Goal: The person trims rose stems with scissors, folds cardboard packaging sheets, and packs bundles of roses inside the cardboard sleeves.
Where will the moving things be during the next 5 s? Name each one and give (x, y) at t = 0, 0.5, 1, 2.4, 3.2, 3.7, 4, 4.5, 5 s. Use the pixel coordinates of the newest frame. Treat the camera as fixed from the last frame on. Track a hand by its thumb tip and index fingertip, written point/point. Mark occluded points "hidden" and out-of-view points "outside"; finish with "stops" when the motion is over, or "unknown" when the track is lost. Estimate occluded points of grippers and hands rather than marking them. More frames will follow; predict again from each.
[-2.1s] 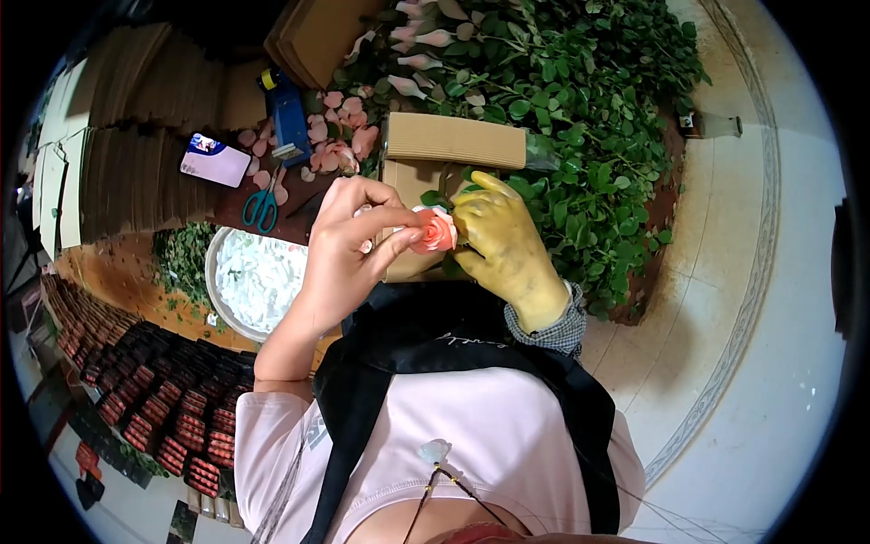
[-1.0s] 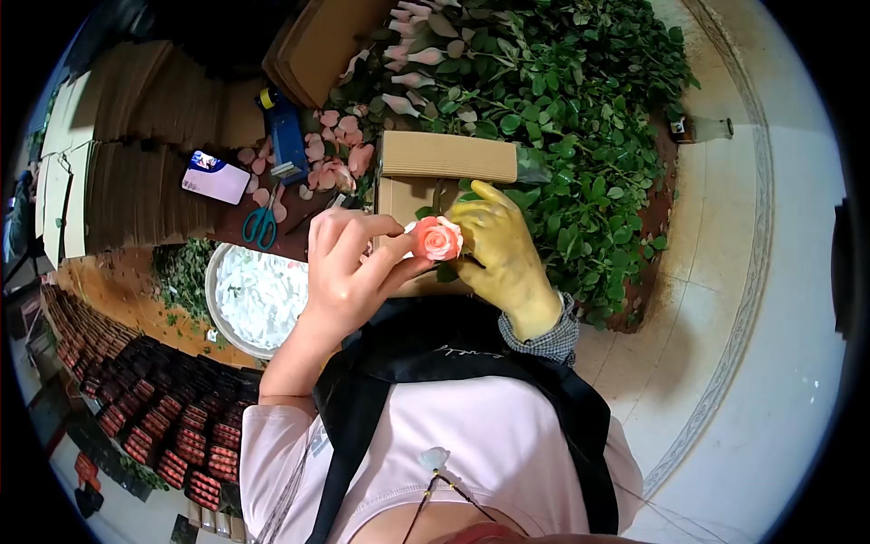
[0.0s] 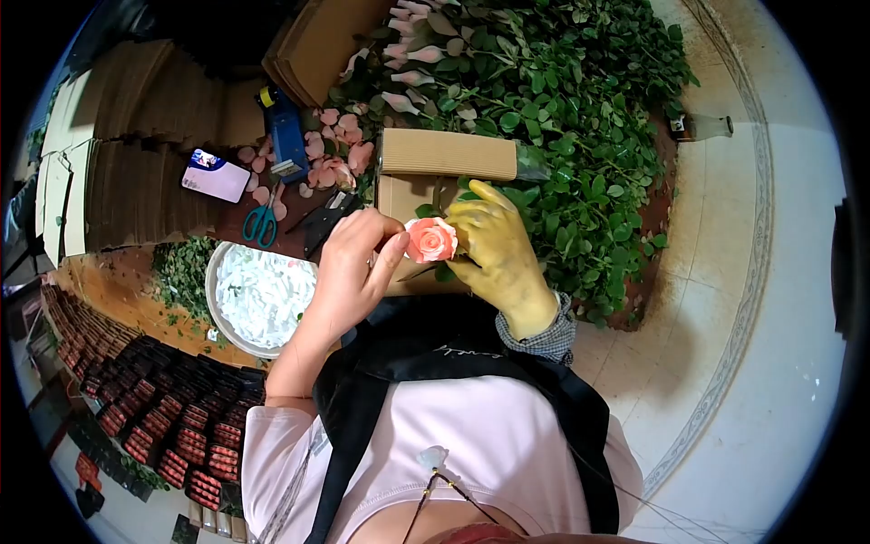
open peach rose with leafy stem: (434, 241) (422, 246) (429, 235) (521, 258) (513, 248) (519, 245) stops
pink rose with net-covered bud: hidden hidden hidden hidden (538, 146) (550, 159) (569, 120) (561, 134) (566, 106)
left hand: (401, 237)/(396, 236) (394, 232)/(390, 240) (439, 266)/(429, 206) (414, 243)/(430, 224) (419, 251)/(432, 224) (420, 255)/(432, 226) (425, 242)/(431, 225) (425, 240)/(439, 203) (423, 240)/(435, 205)
right hand: (449, 259)/(449, 233) (445, 265)/(438, 230) (442, 248)/(443, 213) (521, 265)/(519, 262) (528, 260)/(525, 260) (553, 171)/(560, 153) (590, 132)/(584, 122) (559, 159)/(568, 145) (600, 128)/(597, 109)

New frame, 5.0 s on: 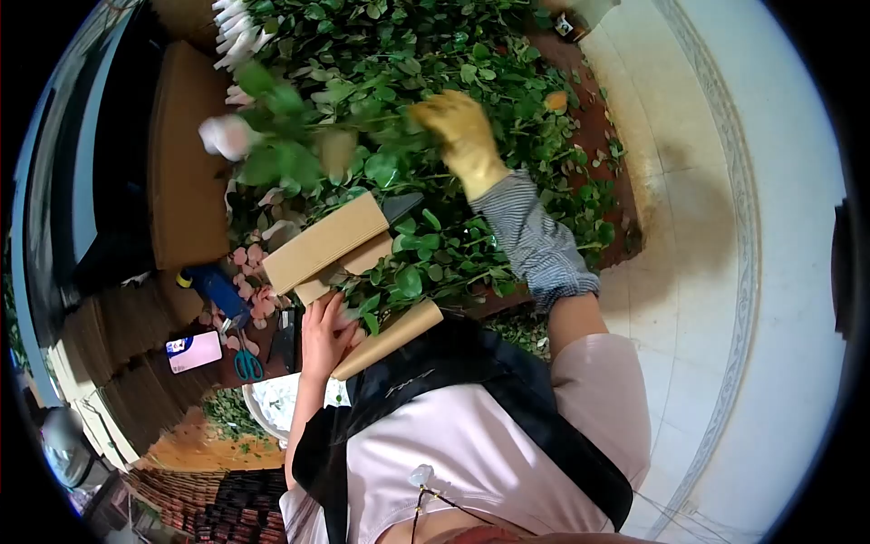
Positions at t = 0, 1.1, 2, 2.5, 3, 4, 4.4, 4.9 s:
open peach rose with leafy stem: (442, 277) hidden hidden hidden hidden (419, 291) (427, 297) (411, 296)
pink rose with net-covered bud: (387, 129) (433, 261) hidden hidden hidden (398, 251) (422, 262) (393, 252)
pink rose with net-covered bud: hidden hidden (328, 107) (392, 163) stops
pink rose with net-covered bud: hidden hidden (412, 45) (412, 45) (402, 53) (426, 231) (416, 241) (396, 234)
left hand: (351, 324)/(341, 293) (349, 324)/(335, 295) (350, 325)/(334, 296) (349, 325)/(335, 296) (351, 325)/(335, 295) (347, 325)/(328, 301) (347, 325)/(329, 299) (308, 327)/(306, 322)
right hand: (437, 120)/(417, 107) (466, 260)/(456, 250) (322, 109)/(301, 106) (409, 116)/(398, 99) (402, 52)/(398, 51) (521, 241)/(514, 230) (445, 257)/(436, 238) (389, 292)/(362, 261)

